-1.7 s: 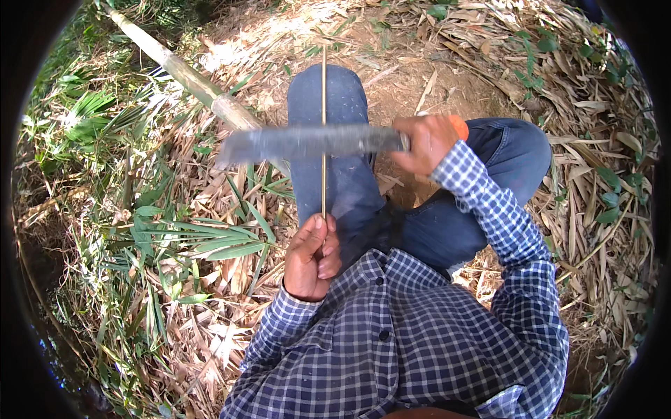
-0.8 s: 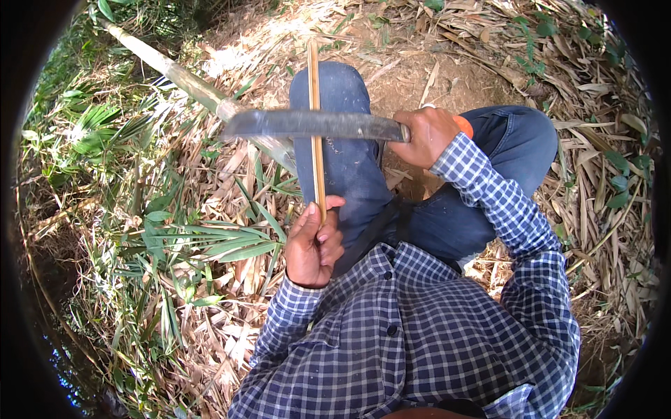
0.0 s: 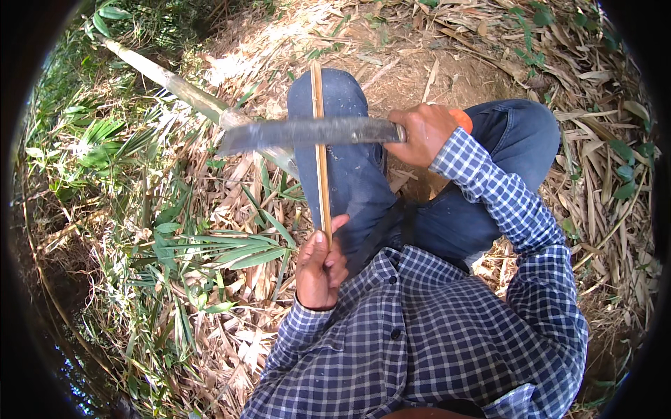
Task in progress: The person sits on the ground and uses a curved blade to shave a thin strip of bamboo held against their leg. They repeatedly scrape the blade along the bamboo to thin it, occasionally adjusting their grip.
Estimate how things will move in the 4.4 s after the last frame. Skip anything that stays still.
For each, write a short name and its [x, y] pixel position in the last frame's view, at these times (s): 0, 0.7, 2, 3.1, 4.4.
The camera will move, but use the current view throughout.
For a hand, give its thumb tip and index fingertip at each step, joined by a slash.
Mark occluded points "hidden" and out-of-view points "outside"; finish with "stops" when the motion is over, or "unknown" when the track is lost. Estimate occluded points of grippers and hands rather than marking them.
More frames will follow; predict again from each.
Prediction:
machete with orange handle: [342, 130] [336, 127] [341, 176] [383, 54] [342, 108]
thin bamboo strip: [321, 159] [315, 165] [317, 151] [315, 118] [324, 78]
left hand: [317, 231]/[339, 218] [314, 238]/[335, 224] [321, 220]/[336, 220] [324, 175]/[343, 177] [330, 132]/[349, 138]
right hand: [391, 142]/[396, 126] [379, 126]/[375, 114] [390, 176]/[396, 163] [415, 144]/[425, 137] [394, 113]/[404, 100]

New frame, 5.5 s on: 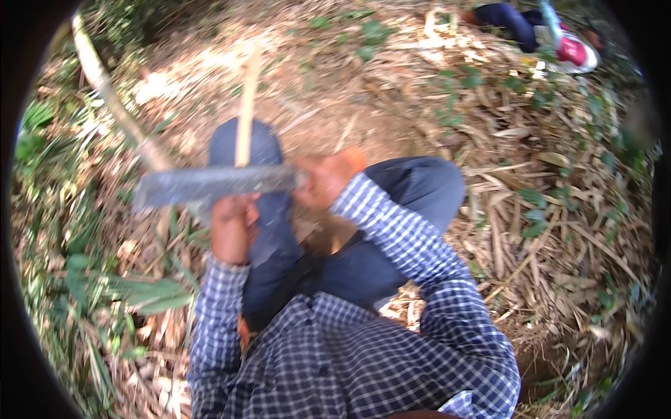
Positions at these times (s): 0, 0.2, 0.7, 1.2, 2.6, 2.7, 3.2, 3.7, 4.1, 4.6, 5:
machete with orange handle: [252, 180] [249, 159] [247, 171] [247, 180] [261, 127] [252, 156] [251, 182] [254, 145] [254, 148] [275, 113] [283, 104]
right hand: [298, 191]/[297, 167] [294, 181]/[301, 165] [296, 183]/[302, 165] [294, 190]/[299, 171] [298, 154]/[303, 141] [297, 163]/[301, 150] [291, 187]/[298, 171] [297, 164]/[300, 148] [295, 169]/[298, 151] [309, 142]/[315, 131] [310, 137]/[317, 127]

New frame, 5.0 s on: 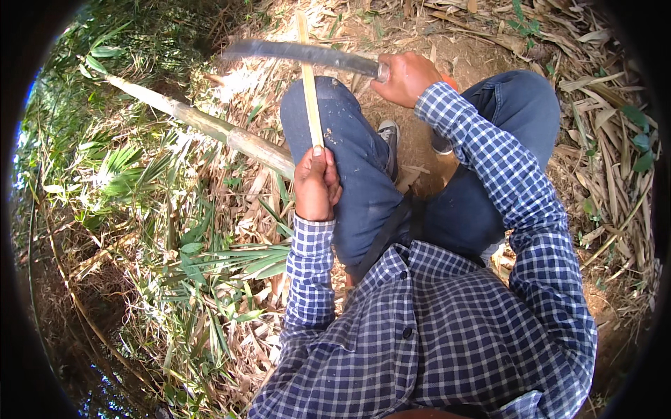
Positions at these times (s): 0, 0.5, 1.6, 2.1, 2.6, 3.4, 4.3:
machete with orange handle: [335, 59] [320, 141] [318, 139] [316, 114] [314, 126] [311, 136] [311, 131]
thin bamboo strip: [310, 94] [291, 107] [307, 97] stops
left hand: [318, 149]/[329, 161] [305, 161]/[319, 168] [319, 151]/[330, 158] [321, 152]/[334, 163] [320, 155]/[331, 162] [318, 151]/[330, 159] [317, 149]/[330, 156]
right hand: [376, 80]/[381, 68] [366, 133]/[363, 116] [364, 137]/[362, 116] [361, 117]/[361, 98] [360, 127]/[359, 109] [357, 135]/[355, 114] [355, 125]/[355, 105]

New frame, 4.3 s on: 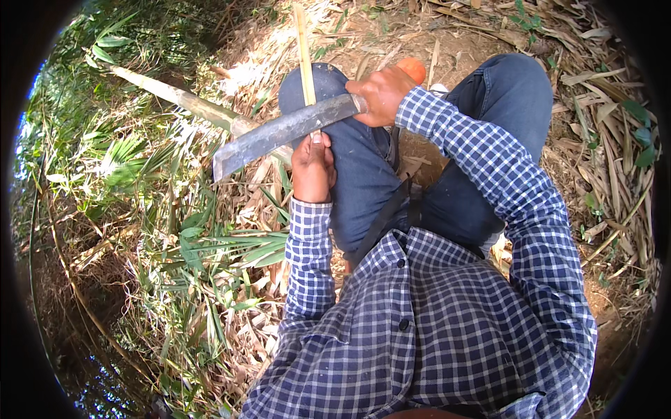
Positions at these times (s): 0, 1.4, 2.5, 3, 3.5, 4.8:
machete with orange handle: [312, 117] [315, 114] [311, 102] [316, 116] [313, 103] [317, 93]
thin bamboo strip: [308, 84] [306, 88] [309, 117] [307, 99] stops
left hand: [317, 134]/[329, 141] [318, 142]/[329, 150] [314, 147]/[328, 146] [316, 146]/[330, 150] [315, 145]/[328, 153] [313, 149]/[324, 159]
right hand: [357, 113]/[357, 92] [361, 102]/[363, 92] [358, 110]/[354, 90] [360, 106]/[355, 88] [360, 106]/[360, 88] [360, 97]/[359, 80]

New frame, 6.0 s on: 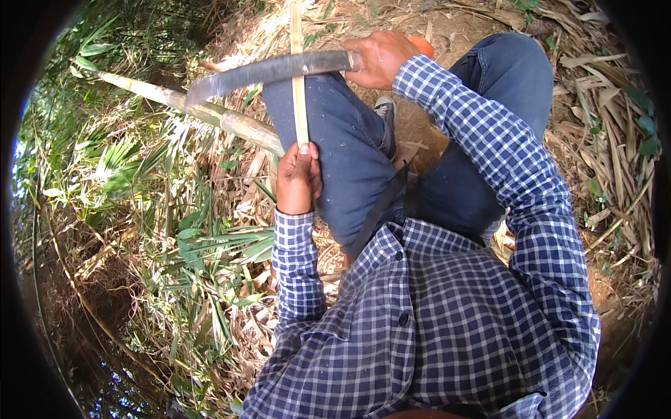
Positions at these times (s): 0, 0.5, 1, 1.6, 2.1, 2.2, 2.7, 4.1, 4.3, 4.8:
machete with orange handle: [304, 64] [306, 35] [317, 25] [336, 12] [306, 68] [311, 90] [307, 49] [295, 45] [302, 27] [299, 44]
right hand: [352, 66]/[349, 49] [351, 55]/[351, 37] [354, 47]/[356, 25] [357, 43]/[367, 30] [356, 86]/[355, 69] [358, 90]/[355, 74] [351, 61]/[352, 48] [336, 63]/[338, 42] [337, 52]/[342, 34] [342, 48]/[347, 34]

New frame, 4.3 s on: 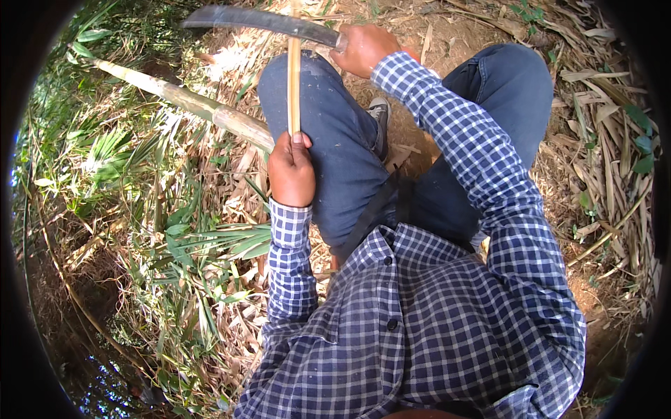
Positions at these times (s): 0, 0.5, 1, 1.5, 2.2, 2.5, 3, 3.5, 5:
machete with orange handle: [300, 28] [296, 44] outside outside [462, 13] outside outside outside [567, 89]
thin bamboo strip: [294, 80] [291, 83] [295, 84] [375, 78] [382, 77] [397, 71] [385, 71] [394, 72] [293, 65]
left hand: [297, 134]/[306, 147] [294, 138]/[305, 152] [295, 138]/[308, 149] [320, 121]/[321, 112] [331, 82]/[315, 63] [352, 90]/[336, 74] [322, 67]/[316, 67] [305, 69]/[289, 69] [204, 53]/[255, 19]
right hand: [334, 55]/[339, 36] [339, 51]/[345, 36] [351, 10]/[364, 23] [382, 3]/[388, 12] outside outside/[455, 1] outside outside/[453, 4] [525, 121]/[515, 124]

